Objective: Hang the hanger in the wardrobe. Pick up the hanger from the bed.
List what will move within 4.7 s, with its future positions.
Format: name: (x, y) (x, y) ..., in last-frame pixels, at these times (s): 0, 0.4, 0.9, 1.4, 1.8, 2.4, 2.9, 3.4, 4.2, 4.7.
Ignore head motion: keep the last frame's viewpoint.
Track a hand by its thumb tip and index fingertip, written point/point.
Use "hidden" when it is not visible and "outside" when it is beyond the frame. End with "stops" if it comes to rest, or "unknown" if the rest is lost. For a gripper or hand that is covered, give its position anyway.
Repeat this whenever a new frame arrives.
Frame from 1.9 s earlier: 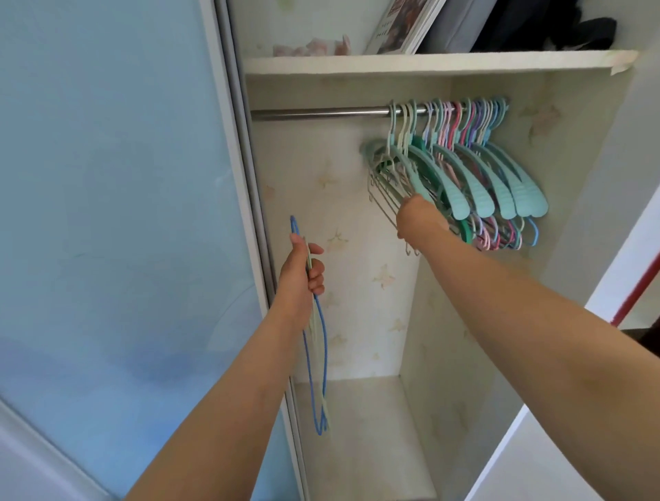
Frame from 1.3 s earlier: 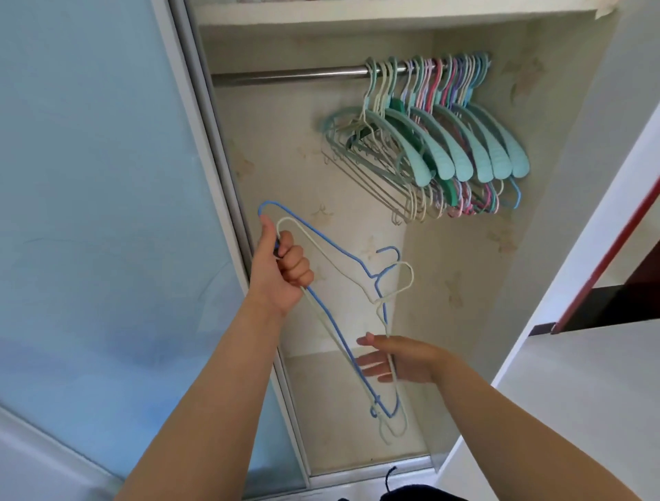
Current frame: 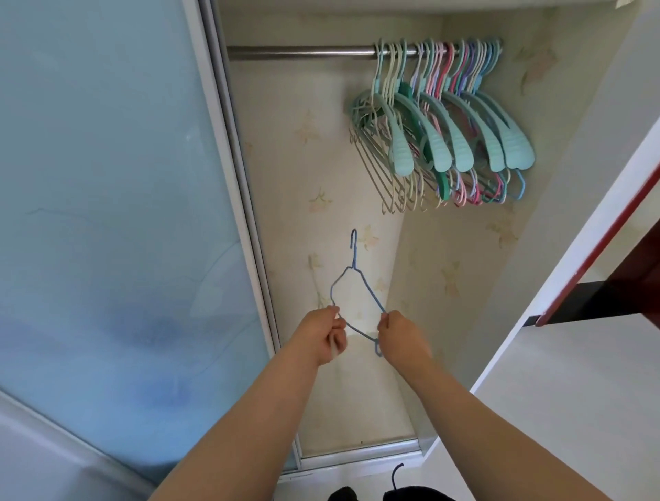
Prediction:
blue wire hanger: (357, 297) (352, 226) (350, 110) (374, 118) (378, 116) (381, 136) hidden hidden hidden hidden
pale green wire hanger: (322, 305) (302, 265) (316, 149) (336, 105) (356, 113) (370, 133) hidden hidden hidden hidden
left hand: (336, 315)/(338, 310) (312, 262)/(312, 259) (317, 166)/(319, 138) (333, 112)/(344, 106) (351, 107)/(369, 115) (500, 245)/(522, 240) outside unknown
right hand: (387, 316)/(386, 328) (381, 268)/(383, 272) (385, 154)/(384, 155) (402, 175)/(404, 169) (399, 174)/(398, 173) (513, 306)/(501, 306) unknown

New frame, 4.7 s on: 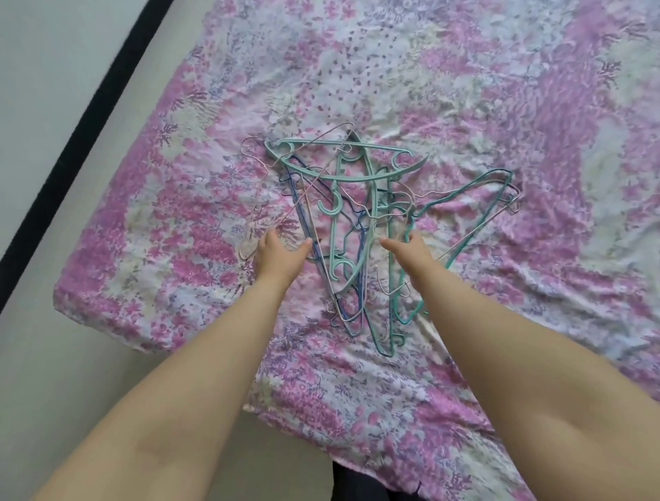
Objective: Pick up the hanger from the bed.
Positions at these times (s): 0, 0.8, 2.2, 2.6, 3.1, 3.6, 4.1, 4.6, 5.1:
bunch of assorted hangers: (351, 238) (346, 231) (269, 316) (244, 293) (247, 311) (254, 329) (243, 372) (159, 484) outside
wide mint plastic hanger: (345, 162) (345, 162) (345, 162) (345, 162) (345, 162) (346, 207) (357, 224) (280, 300) outside
green wire hanger: (449, 229) (441, 237) (367, 318) (336, 281) (337, 304) (356, 297) (347, 323) (281, 378) outside
left hand: (309, 238)/(272, 226) (337, 247)/(302, 250) (301, 331)/(313, 323) (256, 317)/(275, 314) (255, 324)/(272, 327) (255, 337)/(272, 345) (223, 371)/(232, 392) (126, 498)/(168, 500) outside
right hand: (379, 236)/(409, 234) (360, 251)/(398, 241) (305, 321)/(293, 338) (271, 316)/(290, 316) (351, 232)/(353, 207) (369, 244)/(386, 219) (346, 257)/(354, 258) (274, 293)/(271, 302) outside

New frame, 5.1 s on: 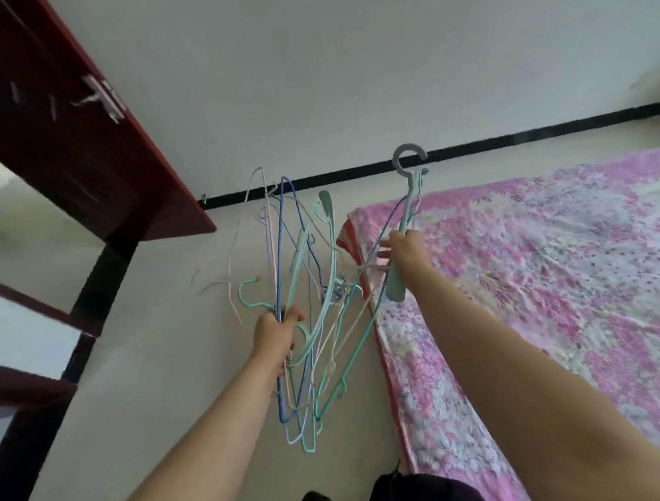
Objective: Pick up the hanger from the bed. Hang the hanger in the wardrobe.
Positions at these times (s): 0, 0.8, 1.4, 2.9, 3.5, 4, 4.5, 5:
bunch of assorted hangers: (299, 300) outside outside hidden hidden outside outside outside
wide mint plastic hanger: (404, 232) outside outside hidden hidden hidden hidden hidden
green wire hanger: (356, 315) outside outside hidden hidden hidden hidden outside
left hand: (295, 306)/(300, 319) outside outside unknown
right hand: (391, 233)/(386, 240) outside outside unknown

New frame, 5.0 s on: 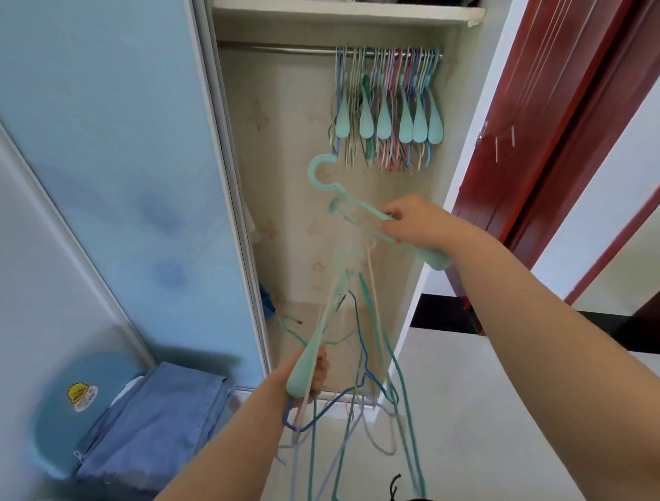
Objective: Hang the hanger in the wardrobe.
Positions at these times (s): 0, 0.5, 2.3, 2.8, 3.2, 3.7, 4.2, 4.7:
bunch of assorted hangers: (325, 367) (327, 372) hidden hidden hidden (320, 288) (303, 280) (303, 274)
wide mint plastic hanger: (384, 227) (385, 249) (369, 231) (399, 265) (421, 275) (402, 276) (367, 275) (371, 255)
green wire hanger: (397, 382) (417, 412) hidden hidden hidden (351, 344) (325, 324) (311, 323)
left hand: (324, 345)/(318, 356) (341, 356)/(329, 365) unknown
right hand: (383, 223)/(377, 229) (402, 258)/(391, 246) (401, 229)/(399, 229) (442, 268)/(439, 272) (463, 280)/(463, 286) (436, 284)/(437, 281) (406, 290)/(388, 272) (400, 276)/(397, 263)

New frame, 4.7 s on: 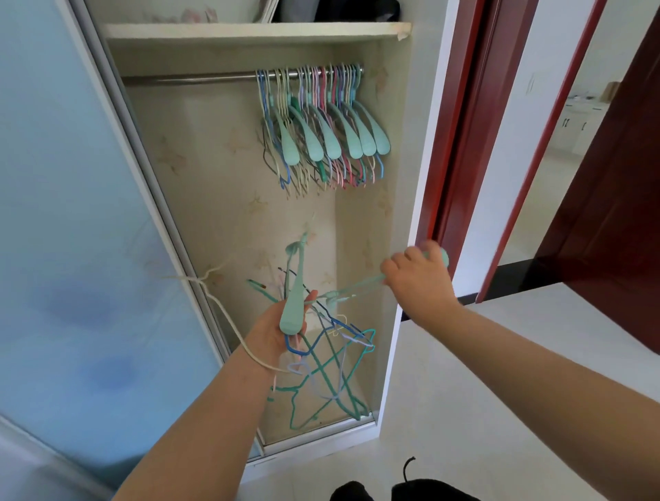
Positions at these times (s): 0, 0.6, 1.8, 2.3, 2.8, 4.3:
bunch of assorted hangers: (301, 325) (300, 325) (258, 313) (282, 305) (284, 299) (248, 290)
wide mint plastic hanger: (371, 282) (359, 252) (320, 241) (321, 242) (349, 253) (247, 117)
green wire hanger: (330, 377) (338, 350) (286, 351) (295, 352) (296, 345) (277, 339)
left hand: (311, 296)/(309, 296) (302, 309)/(309, 303) (263, 287)/(258, 299) (280, 285)/(286, 281) (271, 276)/(288, 278) (250, 266)/(262, 268)
right hand: (408, 296)/(403, 283) (338, 238)/(349, 222) (330, 232)/(335, 228) (336, 219)/(339, 225) (373, 243)/(370, 232) (264, 118)/(261, 112)

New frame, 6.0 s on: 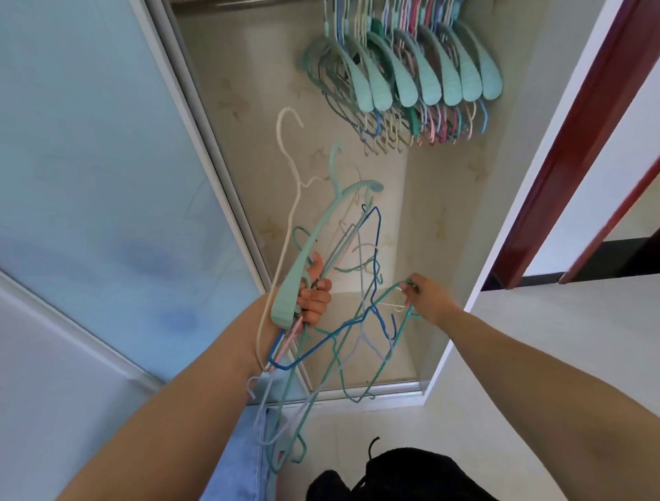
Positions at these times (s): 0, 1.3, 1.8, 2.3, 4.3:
green wire hanger: (371, 336) (424, 353) (403, 225) (349, 197) (331, 76)
right hand: (401, 284)/(405, 294) (448, 330)/(444, 344) (433, 256)/(433, 253) (395, 234)/(401, 227) (354, 249)/(360, 240)

